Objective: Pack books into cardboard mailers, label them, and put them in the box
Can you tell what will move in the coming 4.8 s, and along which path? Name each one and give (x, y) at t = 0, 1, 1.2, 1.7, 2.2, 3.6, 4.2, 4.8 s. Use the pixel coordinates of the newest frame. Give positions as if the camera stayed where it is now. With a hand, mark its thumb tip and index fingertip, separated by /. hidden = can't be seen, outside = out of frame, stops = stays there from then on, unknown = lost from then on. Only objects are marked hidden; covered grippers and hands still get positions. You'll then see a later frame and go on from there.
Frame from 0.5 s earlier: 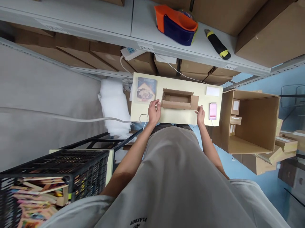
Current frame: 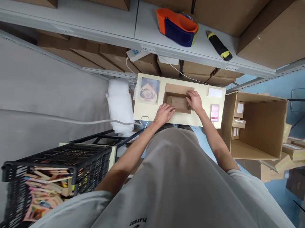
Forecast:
small cardboard mailer box: (179, 99) (167, 98) (167, 95) (167, 95) (167, 95) (167, 95) hidden hidden
blue book in translucent wrap: (149, 91) (149, 91) (149, 90) (150, 91) (143, 90) (183, 99) (179, 92) (173, 97)
left hand: (173, 110)/(175, 109) (149, 99)/(151, 95) (137, 95)/(133, 92) (140, 96)/(142, 95) (128, 94)/(130, 94) (178, 92)/(183, 95) (173, 93)/(169, 91) (170, 95)/(169, 98)
right hand: (186, 97)/(184, 93) (168, 96)/(166, 92) (147, 98)/(152, 93) (150, 94)/(155, 94) (141, 90)/(152, 93) (191, 96)/(191, 93) (187, 92)/(189, 88) (183, 88)/(183, 80)

